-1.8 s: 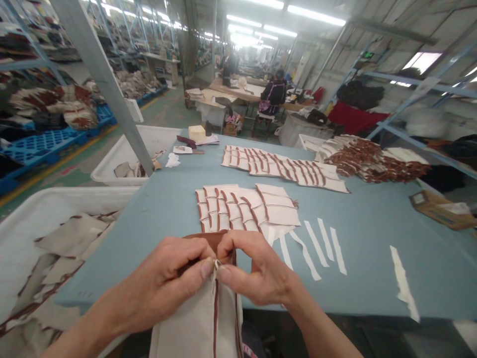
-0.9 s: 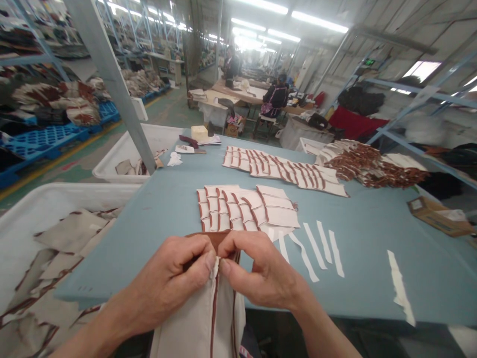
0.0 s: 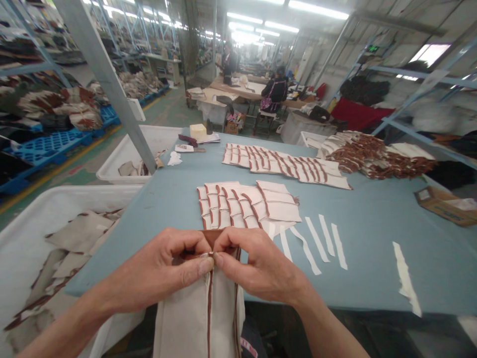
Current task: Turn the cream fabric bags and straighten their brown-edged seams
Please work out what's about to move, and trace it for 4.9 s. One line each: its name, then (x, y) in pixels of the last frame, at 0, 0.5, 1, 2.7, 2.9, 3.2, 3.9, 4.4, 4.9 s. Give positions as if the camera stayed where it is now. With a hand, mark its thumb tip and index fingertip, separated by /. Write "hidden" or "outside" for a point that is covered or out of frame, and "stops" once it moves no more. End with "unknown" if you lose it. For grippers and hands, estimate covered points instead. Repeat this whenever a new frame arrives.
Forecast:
cream fabric bag with brown seams: (200, 306) (199, 315) (207, 318) (204, 307) (202, 305) (199, 304) (186, 311) (198, 310) (178, 304)
left hand: (215, 259)/(196, 276) (214, 262)/(197, 281) (212, 269)/(203, 291) unknown
right hand: (216, 259)/(220, 265) (215, 263)/(221, 270) (222, 264)/(220, 273) (214, 269)/(216, 268) (214, 267)/(217, 266) (219, 272)/(221, 275) (205, 268)/(208, 277) (213, 273)/(222, 274) (214, 276)/(225, 275)

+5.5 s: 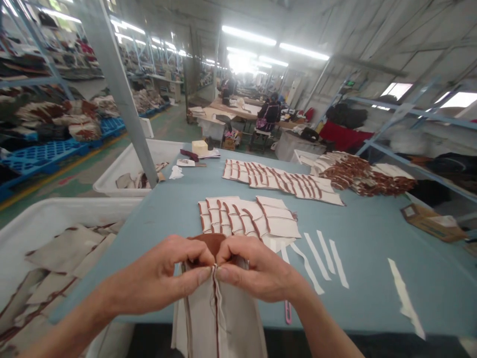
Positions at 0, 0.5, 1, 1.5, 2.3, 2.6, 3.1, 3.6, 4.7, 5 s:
cream fabric bag with brown seams: (215, 308) (228, 305) (226, 305) (231, 315) (229, 329) (231, 339) (226, 345) (214, 328) (219, 304) (220, 298)
left hand: (206, 265)/(201, 281) (218, 265)/(202, 289) (219, 264)/(199, 293) (216, 277)/(207, 297) (216, 284)/(202, 306) (212, 285)/(197, 312) (201, 287)/(193, 308) (195, 285)/(189, 303) (204, 271)/(208, 289) (210, 263)/(197, 289)
right hand: (212, 273)/(226, 275) (211, 283)/(231, 275) (222, 271)/(235, 277) (223, 273)/(233, 280) (220, 280)/(232, 292) (225, 290)/(230, 300) (223, 297)/(231, 296) (214, 294)/(224, 295) (223, 278)/(226, 283) (230, 274)/(230, 282)

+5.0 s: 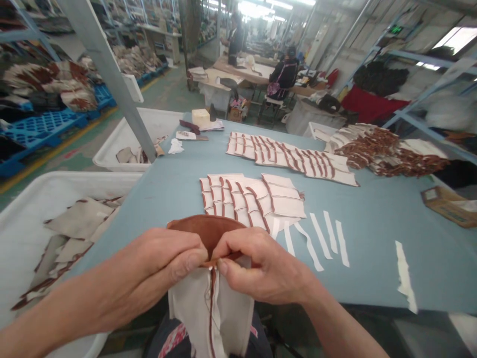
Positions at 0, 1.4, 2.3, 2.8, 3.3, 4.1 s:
cream fabric bag with brown seams: (211, 293) (193, 294) (216, 306) (215, 320) (222, 321) (209, 287)
left hand: (201, 253)/(186, 279) (160, 258)/(163, 269) (211, 273)/(198, 299) (225, 286)/(202, 310) (222, 292)/(209, 317) (210, 260)/(210, 285)
right hand: (223, 265)/(223, 275) (216, 267)/(221, 270) (209, 311)/(225, 275) (215, 309)/(229, 286) (217, 299)/(231, 292) (224, 257)/(215, 253)

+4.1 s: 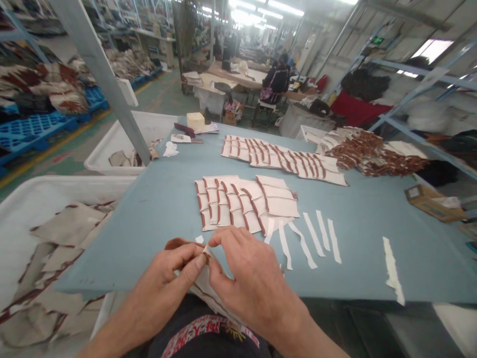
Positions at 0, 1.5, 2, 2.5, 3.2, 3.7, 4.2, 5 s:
cream fabric bag with brown seams: (205, 283) hidden hidden (221, 245) (204, 272) (194, 276) (205, 276) (204, 271)
white fabric strip: (269, 233) (269, 233) (268, 240) (265, 226) (210, 239) (202, 249) (220, 253) (224, 252)
right hand: (219, 255)/(210, 251) (275, 227)/(278, 228) (267, 222)/(272, 222) (257, 223)/(261, 230) (212, 239)/(223, 258) (208, 252)/(215, 268) (217, 254)/(221, 268) (216, 256)/(226, 265)

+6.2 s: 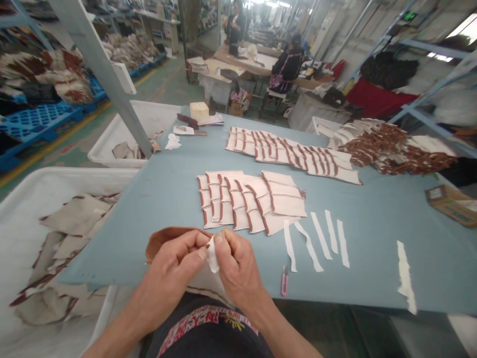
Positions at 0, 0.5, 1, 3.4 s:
cream fabric bag with brown seams: (200, 272) (199, 281) (192, 294) (201, 299)
white fabric strip: (213, 257) (218, 274) (208, 296) (214, 334)
left hand: (210, 246)/(208, 262) (198, 231)/(195, 243) (194, 243)/(186, 263) unknown
right hand: (215, 234)/(226, 258) (221, 292)/(233, 317) (260, 308)/(260, 317) (207, 291)/(222, 304)

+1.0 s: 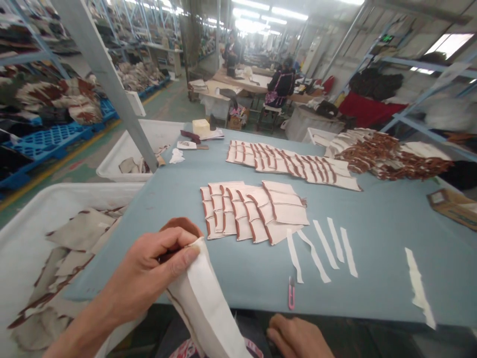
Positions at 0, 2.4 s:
cream fabric bag with brown seams: (201, 296) (210, 300)
white fabric strip: (216, 298) (223, 331)
right hand: (267, 319)/(267, 329) (216, 291)/(229, 305)

